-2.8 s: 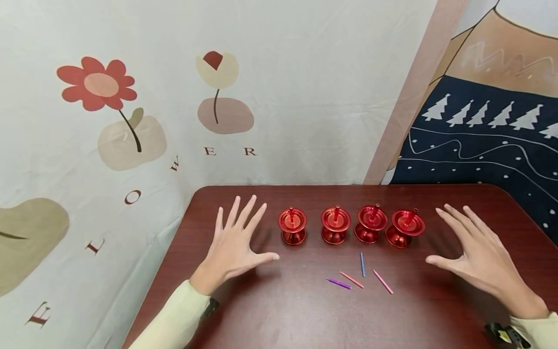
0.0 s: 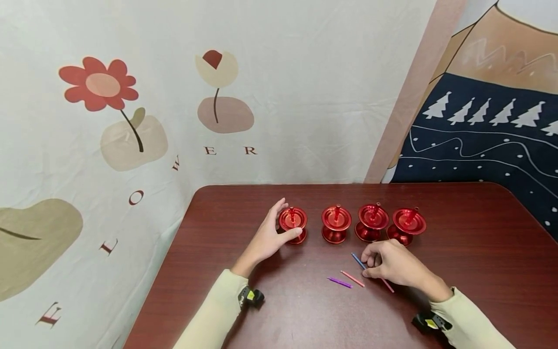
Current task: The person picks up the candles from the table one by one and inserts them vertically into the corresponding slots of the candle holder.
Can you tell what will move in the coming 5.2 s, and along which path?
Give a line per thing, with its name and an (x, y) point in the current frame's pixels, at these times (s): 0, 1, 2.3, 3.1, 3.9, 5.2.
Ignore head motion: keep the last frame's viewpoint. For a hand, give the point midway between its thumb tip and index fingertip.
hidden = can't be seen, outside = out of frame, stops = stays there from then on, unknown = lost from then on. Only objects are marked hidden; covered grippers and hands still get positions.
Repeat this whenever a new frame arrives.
blue candle: (359, 262) (358, 263) (359, 261) (354, 258) (343, 254) (315, 240)
right hand: (355, 270) (356, 271) (360, 269) (353, 266) (340, 262) (311, 248)

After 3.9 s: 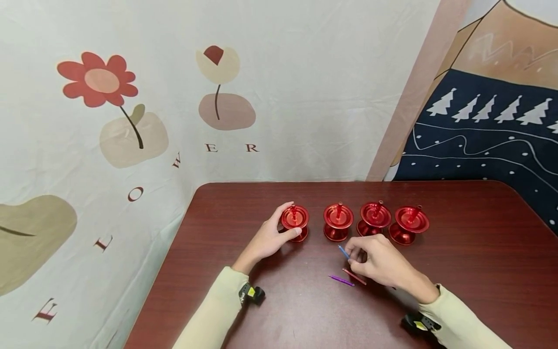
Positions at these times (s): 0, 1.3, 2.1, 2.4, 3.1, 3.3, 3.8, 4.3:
blue candle: (345, 253) (317, 238) (303, 210) (299, 200) (296, 198) stops
right hand: (342, 260) (313, 247) (296, 218) (290, 205) stops

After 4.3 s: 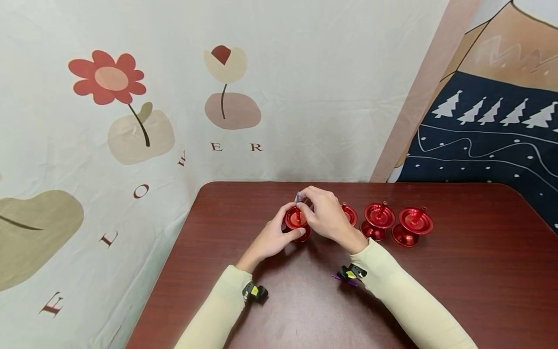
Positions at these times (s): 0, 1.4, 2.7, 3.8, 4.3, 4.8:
left hand: (294, 216) (292, 216) (327, 219) (335, 214) stops
right hand: (291, 204) (344, 244) (381, 280) (385, 284) stops

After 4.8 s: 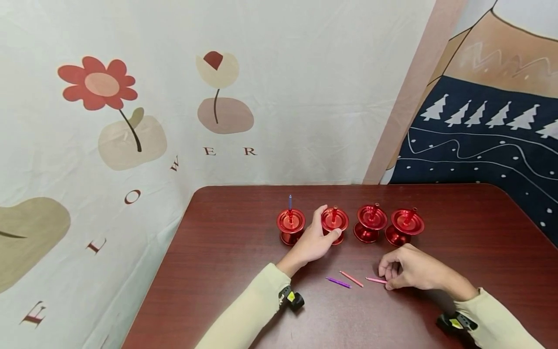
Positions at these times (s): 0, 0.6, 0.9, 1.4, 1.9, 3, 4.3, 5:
pink candle: (378, 280) (376, 278) (371, 273) (356, 259) (346, 234) (340, 200) (335, 200) (334, 200)
right hand: (377, 285) (379, 281) (373, 278) (355, 267) (343, 244) (329, 207) stops

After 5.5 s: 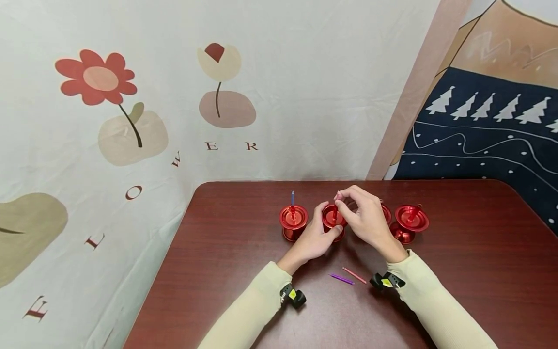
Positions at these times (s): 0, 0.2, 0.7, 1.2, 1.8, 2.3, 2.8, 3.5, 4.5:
left hand: (326, 214) (326, 213) (324, 214) (321, 213) (320, 213) (320, 222) (334, 241) (365, 223) (372, 210)
right hand: (330, 201) (330, 202) (332, 199) (334, 202) (342, 238) (353, 263) (351, 272) (353, 279) (349, 276)

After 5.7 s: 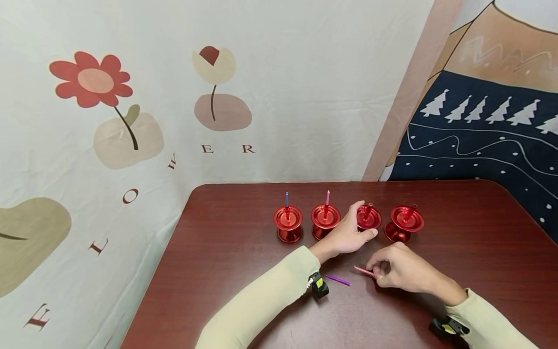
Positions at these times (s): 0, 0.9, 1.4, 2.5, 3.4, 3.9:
salmon-orange candle: (365, 272) (378, 215) (374, 201) stops
right hand: (366, 276) (371, 225) (367, 202) (364, 203) (368, 220) (346, 274)

